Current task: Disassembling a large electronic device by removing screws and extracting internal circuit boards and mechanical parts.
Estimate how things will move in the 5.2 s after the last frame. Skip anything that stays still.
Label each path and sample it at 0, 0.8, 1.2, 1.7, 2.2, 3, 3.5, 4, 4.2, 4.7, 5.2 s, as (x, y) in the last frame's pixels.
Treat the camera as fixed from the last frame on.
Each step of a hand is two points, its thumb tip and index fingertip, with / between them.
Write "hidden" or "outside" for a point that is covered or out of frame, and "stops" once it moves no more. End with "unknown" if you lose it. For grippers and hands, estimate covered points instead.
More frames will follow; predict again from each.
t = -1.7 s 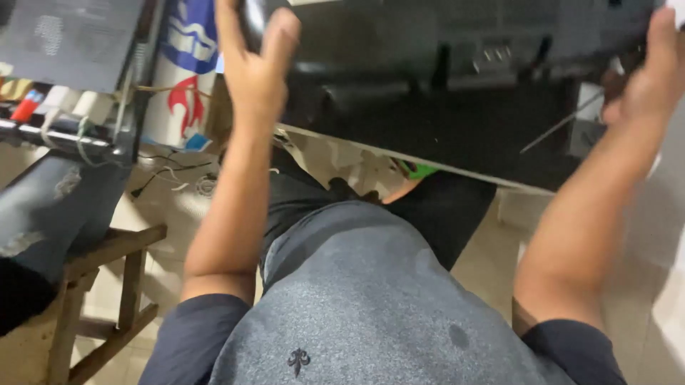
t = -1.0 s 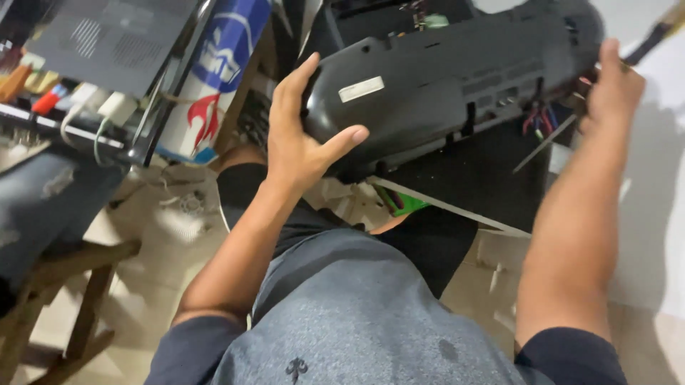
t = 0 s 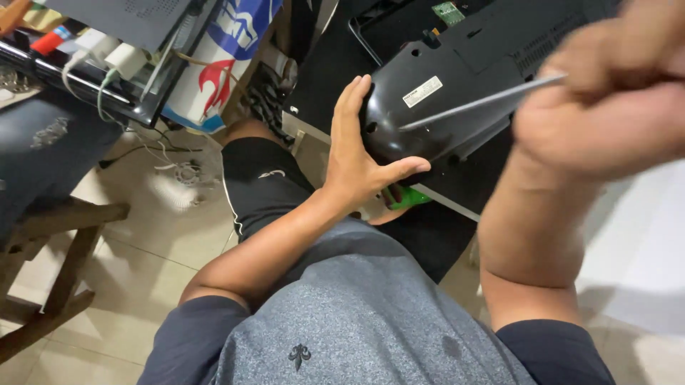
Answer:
large black boombox casing: (492, 59) (508, 64) (509, 58) (536, 53) (540, 63) (550, 63) (557, 49) (487, 94) (494, 89) (495, 86) (505, 86)
long yellow-and-black screwdriver: (551, 80) (436, 28) (419, 57) (413, 49) outside (458, 36) (421, 49) (455, 73) (424, 81) (437, 92) (429, 92)
left hand: (425, 165)/(366, 78) (421, 168)/(366, 82) (414, 164)/(363, 84) (399, 137)/(381, 86) (399, 132)/(394, 96) (421, 159)/(405, 90) (427, 163)/(408, 91) (422, 168)/(407, 97) stops
right hand: outside/(670, 76) (427, 49)/(391, 27) (396, 89)/(387, 76) (399, 82)/(396, 83) outside outside outside outside outside outside outside

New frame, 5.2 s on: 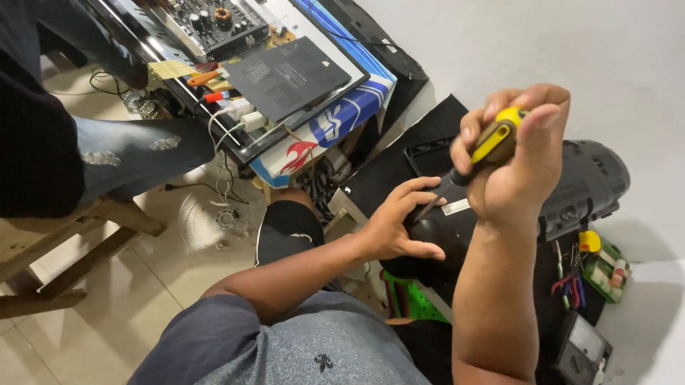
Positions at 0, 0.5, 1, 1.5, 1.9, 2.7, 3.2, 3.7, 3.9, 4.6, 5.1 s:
large black boombox casing: (514, 212) (526, 208) (523, 200) stops
long yellow-and-black screwdriver: (460, 176) (482, 175) (462, 176) (459, 182) (465, 187) (470, 182) (470, 179) (468, 186) (470, 183) (470, 184) (467, 178)
right hand: (554, 111)/(512, 110) (561, 105)/(488, 135) (427, 202)/(442, 186) (423, 207)/(434, 201) (425, 212)/(434, 199) (428, 209)/(430, 199) (424, 213)/(432, 200) (428, 212)/(433, 199) (422, 216)/(430, 199) (421, 209)/(431, 194) (430, 205)/(437, 195)

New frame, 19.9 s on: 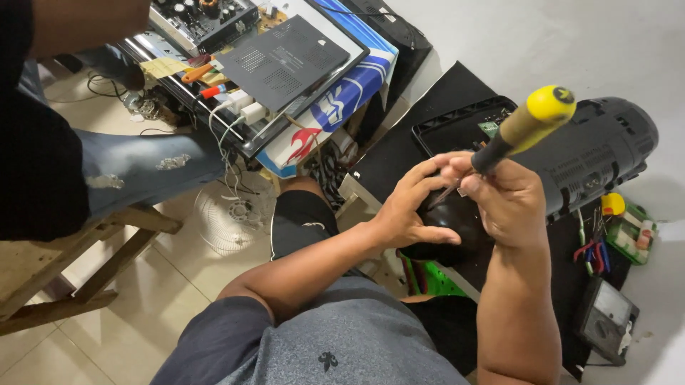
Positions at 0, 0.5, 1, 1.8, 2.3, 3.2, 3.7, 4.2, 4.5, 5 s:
large black boombox casing: (548, 168) (551, 166) (546, 165) (554, 163) (550, 176) (531, 184) (506, 171) stops
long yellow-and-black screwdriver: (489, 156) (492, 166) (486, 157) (496, 162) (489, 167) (619, 178) (653, 250) outside outside outside
left hand: (458, 244)/(456, 180) (459, 243)/(458, 182) (459, 243)/(456, 181) (459, 244)/(456, 183) (458, 243)/(456, 183) (457, 246)/(457, 189) (508, 255)/(526, 209) (595, 264)/(605, 257) (612, 240)/(611, 241) (615, 218)/(619, 209)
right hand: (455, 181)/(459, 166) (453, 185)/(462, 171) (450, 185)/(457, 169) (454, 183)/(461, 167) (444, 188)/(456, 173) (684, 189)/(656, 166) outside outside outside outside

